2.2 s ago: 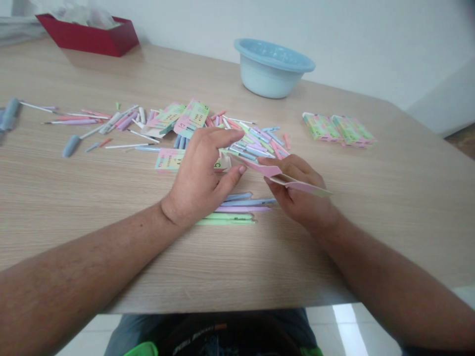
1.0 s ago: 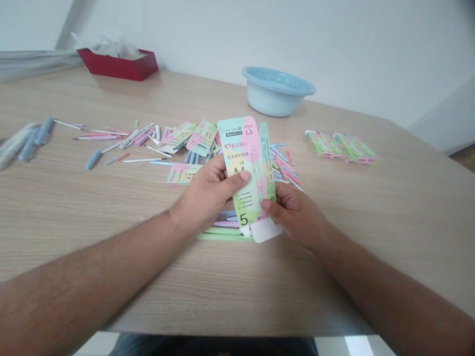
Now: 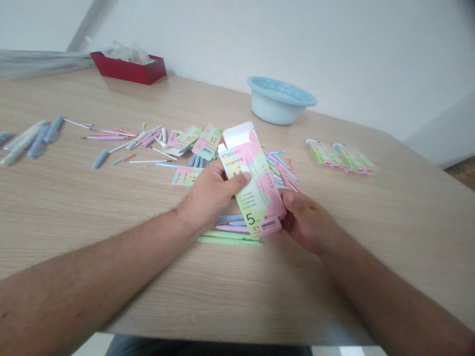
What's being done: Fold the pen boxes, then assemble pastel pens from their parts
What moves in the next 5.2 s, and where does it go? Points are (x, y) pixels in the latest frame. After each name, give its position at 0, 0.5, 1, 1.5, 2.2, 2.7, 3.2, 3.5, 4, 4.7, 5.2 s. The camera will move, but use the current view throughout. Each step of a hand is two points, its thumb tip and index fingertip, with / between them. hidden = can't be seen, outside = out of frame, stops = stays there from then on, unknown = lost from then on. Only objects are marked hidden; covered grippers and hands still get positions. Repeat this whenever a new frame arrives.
pink and green pen box: (252, 184) (248, 199) (248, 197) (254, 194) (242, 194) (239, 189) (242, 198) (247, 194) (237, 187) (251, 201) (235, 181)
left hand: (261, 176)/(252, 169) (258, 182)/(263, 174) (268, 188)/(265, 188) (264, 179)/(268, 192) (252, 172)/(273, 190) (257, 177)/(260, 187) (253, 177)/(264, 190) (258, 179)/(257, 182) (255, 175)/(255, 178) (258, 172)/(274, 172) (234, 140)/(248, 155)
right hand: (276, 195)/(269, 211) (260, 206)/(257, 218) (253, 217)/(252, 225) (262, 205)/(257, 219) (251, 204)/(257, 221) (246, 216)/(249, 224) (256, 202)/(255, 220) (249, 220)/(246, 222) (255, 218)/(244, 202) (276, 205)/(247, 257) (276, 203)/(255, 211)

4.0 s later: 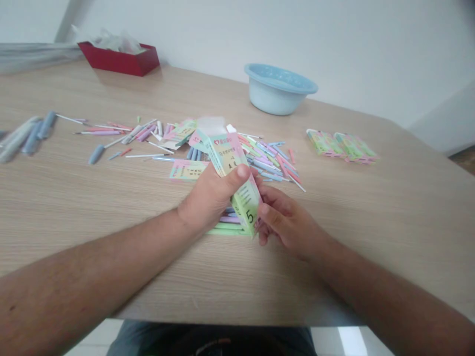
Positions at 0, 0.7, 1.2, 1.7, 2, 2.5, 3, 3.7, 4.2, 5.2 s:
pink and green pen box: (234, 178) (247, 192) (232, 173) (235, 176) (234, 177) (231, 173) (231, 174) (229, 174) (229, 173) (229, 170)
left hand: (250, 165)/(252, 169) (252, 161)/(271, 163) (229, 130)/(245, 146) (230, 142)/(251, 158) (233, 142)/(247, 162) (223, 135)/(238, 131) (217, 136)/(239, 133) unknown
right hand: (251, 209)/(241, 194) (272, 195)/(245, 246) (273, 194)/(253, 202) (255, 212)/(258, 208) (264, 207)/(266, 212) (256, 218)/(263, 209) (245, 226)/(255, 222) (254, 214)/(249, 211) (252, 218)/(245, 214) (247, 221)/(242, 216)

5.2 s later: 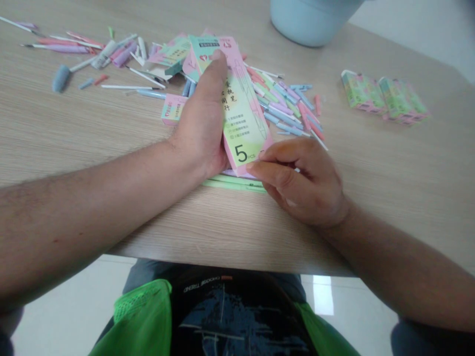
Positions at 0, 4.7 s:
left hand: (214, 53)/(261, 57) (270, 110)/(267, 124)

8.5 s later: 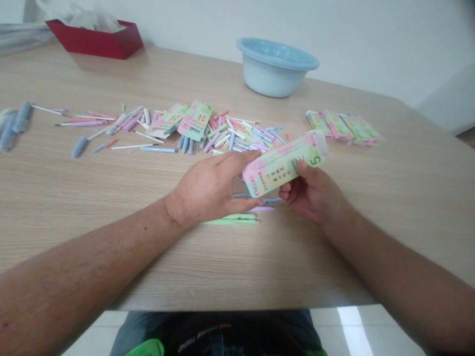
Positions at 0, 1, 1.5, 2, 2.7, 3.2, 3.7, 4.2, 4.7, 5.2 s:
pink and green pen box: (285, 164) (279, 158) (270, 164) (229, 146) (235, 154) (232, 152) (235, 158) (234, 161) (242, 151) (246, 149)
left hand: (260, 203)/(262, 156) (261, 194)/(269, 176) (277, 179)/(264, 156) (245, 150)/(242, 142) (260, 164)/(263, 171) (263, 163)/(259, 166) (259, 163)/(254, 166) (258, 159)/(256, 168) (253, 160)/(247, 152) (259, 164)/(249, 151)
right hand: (295, 161)/(283, 165) (280, 173)/(272, 182) (275, 179)/(265, 191) (266, 200)/(253, 186) (250, 208)/(249, 205) (252, 213)/(249, 200) (250, 208)/(250, 208) (261, 198)/(250, 206) (265, 177)/(258, 172) (258, 188)/(260, 171)

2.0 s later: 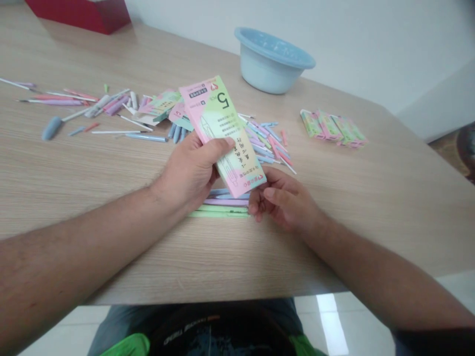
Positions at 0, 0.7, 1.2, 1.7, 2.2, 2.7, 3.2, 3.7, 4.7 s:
pink and green pen box: (223, 136) (229, 142) (225, 139) (228, 145) (227, 150) (237, 146) (241, 145) (303, 152) (297, 160)
left hand: (240, 142)/(237, 134) (254, 156)/(256, 164) (258, 155)/(253, 159) (254, 156)/(247, 159) (253, 152)/(250, 162) (247, 154)/(241, 145) (253, 157)/(244, 144) (257, 181)/(255, 167) (258, 180)/(256, 177)
right hand: (258, 193)/(245, 180) (242, 201)/(241, 199) (244, 206)/(241, 193) (242, 201)/(242, 202) (254, 191)/(241, 200) (258, 172)/(251, 167) (250, 182)/(253, 166) (260, 177)/(258, 176) (279, 165)/(267, 170)

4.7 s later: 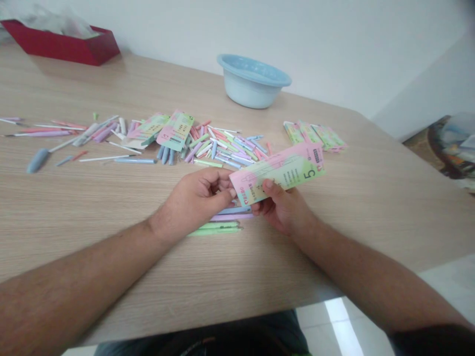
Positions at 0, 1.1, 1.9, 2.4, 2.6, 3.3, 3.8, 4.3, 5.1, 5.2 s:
pink and green pen box: (278, 173) (274, 178) (279, 174) (279, 176) (277, 174) (245, 166) (219, 157) (217, 155) (219, 173) (220, 175)
left hand: (245, 195)/(243, 192) (228, 192)/(235, 190) (235, 203)/(240, 186) (230, 200)/(239, 192) (236, 200)/(242, 190) (211, 152)/(215, 153) (238, 182)/(236, 158) (237, 172)/(233, 165) (223, 153)/(232, 166) (222, 153)/(230, 163)
right hand: (262, 180)/(254, 184) (252, 188)/(245, 193) (259, 184)/(254, 185) (259, 184)/(254, 184) (263, 181)/(255, 182) (274, 164)/(273, 156) (254, 183)/(247, 186) (252, 192)/(236, 203) (244, 208)/(235, 214) (243, 209)/(235, 212)

